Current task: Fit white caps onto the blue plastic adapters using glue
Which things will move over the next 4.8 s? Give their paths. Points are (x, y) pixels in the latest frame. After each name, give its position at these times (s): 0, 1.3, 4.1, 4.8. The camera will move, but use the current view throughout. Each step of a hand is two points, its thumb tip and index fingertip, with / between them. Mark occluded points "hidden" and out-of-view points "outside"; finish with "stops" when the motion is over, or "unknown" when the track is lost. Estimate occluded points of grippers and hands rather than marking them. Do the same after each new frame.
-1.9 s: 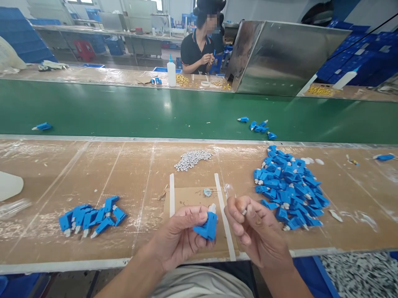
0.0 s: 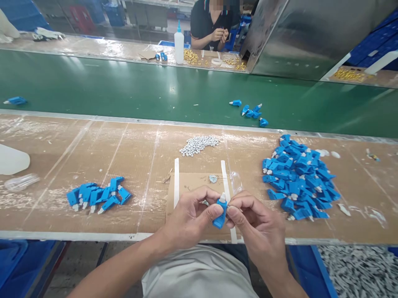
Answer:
blue plastic adapter: (220, 213) (204, 202) (104, 101) (104, 101)
bunch of blue adapters: (251, 112) (251, 112) (269, 119) (288, 131)
small white cap: (227, 209) (218, 197) hidden hidden
left hand: (224, 207)/(225, 206) (215, 196)/(214, 199) (271, 116)/(267, 117) (295, 118)/(284, 128)
right hand: (229, 208)/(230, 214) (258, 194)/(256, 205) unknown

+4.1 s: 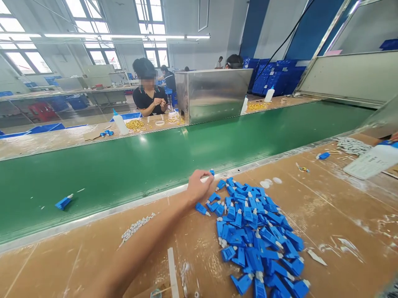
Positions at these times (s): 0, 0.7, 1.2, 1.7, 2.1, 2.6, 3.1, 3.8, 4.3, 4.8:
bunch of blue adapters: (213, 177) (228, 193) hidden hidden hidden hidden hidden hidden hidden hidden
left hand: (212, 176)/(211, 174) (226, 182)/(226, 187) (213, 199)/(210, 201) outside unknown

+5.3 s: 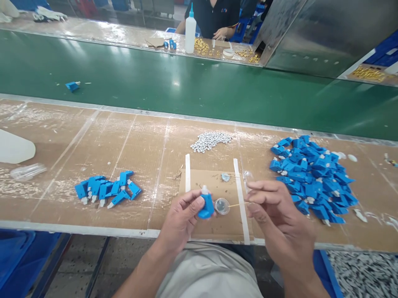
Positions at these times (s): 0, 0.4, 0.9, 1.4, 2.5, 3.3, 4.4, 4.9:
blue plastic adapter: (206, 204) (191, 191) (180, 183) (181, 186) (261, 182) (249, 191) (240, 195) (255, 197)
small white cap: hidden hidden hidden hidden hidden (249, 189) (232, 191) (237, 192)
left hand: (205, 198)/(212, 194) (191, 191)/(197, 189) (188, 187)/(195, 185) (187, 188)/(194, 185) (214, 182)/(211, 176) (222, 186)/(227, 182) (225, 194)/(230, 186) (229, 195)/(236, 187)
right hand: (250, 204)/(247, 206) (236, 175)/(233, 173) (211, 147)/(207, 151) (212, 148)/(214, 152) (257, 173)/(253, 173) (250, 191)/(245, 191) (234, 192)/(231, 196) (241, 193)/(239, 200)

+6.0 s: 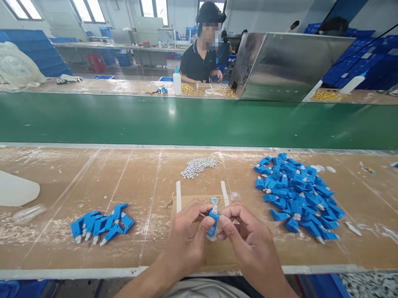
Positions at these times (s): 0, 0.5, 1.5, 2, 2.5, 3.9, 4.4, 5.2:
blue plastic adapter: (213, 222) (223, 225) (135, 152) (106, 129) stops
blue plastic adapter: hidden hidden hidden (272, 152) (261, 141) hidden (203, 224) (210, 235)
small white cap: (219, 215) (228, 215) hidden hidden hidden hidden hidden hidden
left hand: (213, 219)/(218, 211) (224, 217)/(229, 212) (226, 130)/(222, 124) (278, 146)/(270, 143) (267, 138)/(262, 140) unknown
right hand: (222, 218)/(220, 226) (229, 214)/(234, 220) unknown

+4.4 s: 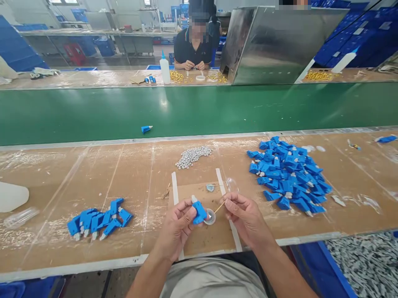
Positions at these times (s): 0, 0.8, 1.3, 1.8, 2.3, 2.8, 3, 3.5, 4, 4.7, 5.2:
blue plastic adapter: (198, 211) (209, 221) (199, 216) (188, 213) (190, 216) (190, 211) (190, 209) (196, 211) (197, 212) (214, 217) (213, 213)
small white cap: hidden hidden hidden hidden hidden (213, 162) (228, 167) (237, 174) (233, 180) (213, 206) (210, 204)
left hand: (197, 209)/(201, 204) (203, 215)/(211, 216) (192, 212)/(198, 208) (178, 206)/(183, 205) (175, 206)/(181, 204) unknown
right hand: (225, 201)/(222, 202) (220, 207)/(218, 209) (222, 206)/(218, 209) (211, 175)/(210, 177) (189, 166)/(189, 172) (209, 162)/(205, 166) (229, 170)/(224, 166) (240, 175)/(235, 172) (235, 182)/(232, 180) (215, 205)/(214, 211) (211, 204)/(211, 212)

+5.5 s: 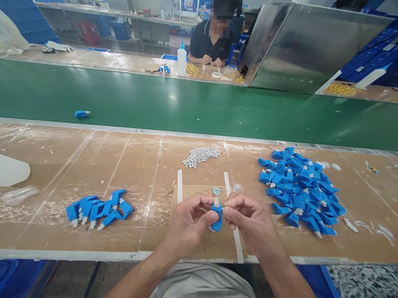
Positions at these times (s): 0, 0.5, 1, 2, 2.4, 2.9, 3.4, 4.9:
blue plastic adapter: (216, 216) (221, 211) (196, 172) (165, 122) stops
blue plastic adapter: hidden hidden hidden (226, 174) (196, 202) (201, 211) (214, 221) (186, 214)
wooden glue stick: hidden hidden hidden hidden hidden (222, 219) (227, 213) hidden
small white cap: (223, 209) (231, 204) hidden hidden hidden hidden hidden hidden
left hand: (221, 214)/(221, 208) (233, 210)/(230, 205) (223, 118)/(218, 111) (231, 176)/(221, 177) (201, 204)/(191, 205) (202, 209)/(201, 208) (216, 215)/(220, 221) (185, 209)/(188, 209)
right hand: (223, 209)/(225, 215) (232, 205)/(236, 210) (272, 224)/(263, 229) (231, 218)/(228, 219) (216, 216)/(213, 219) (228, 214)/(225, 216) (239, 211)/(235, 209) (224, 164)/(221, 163)

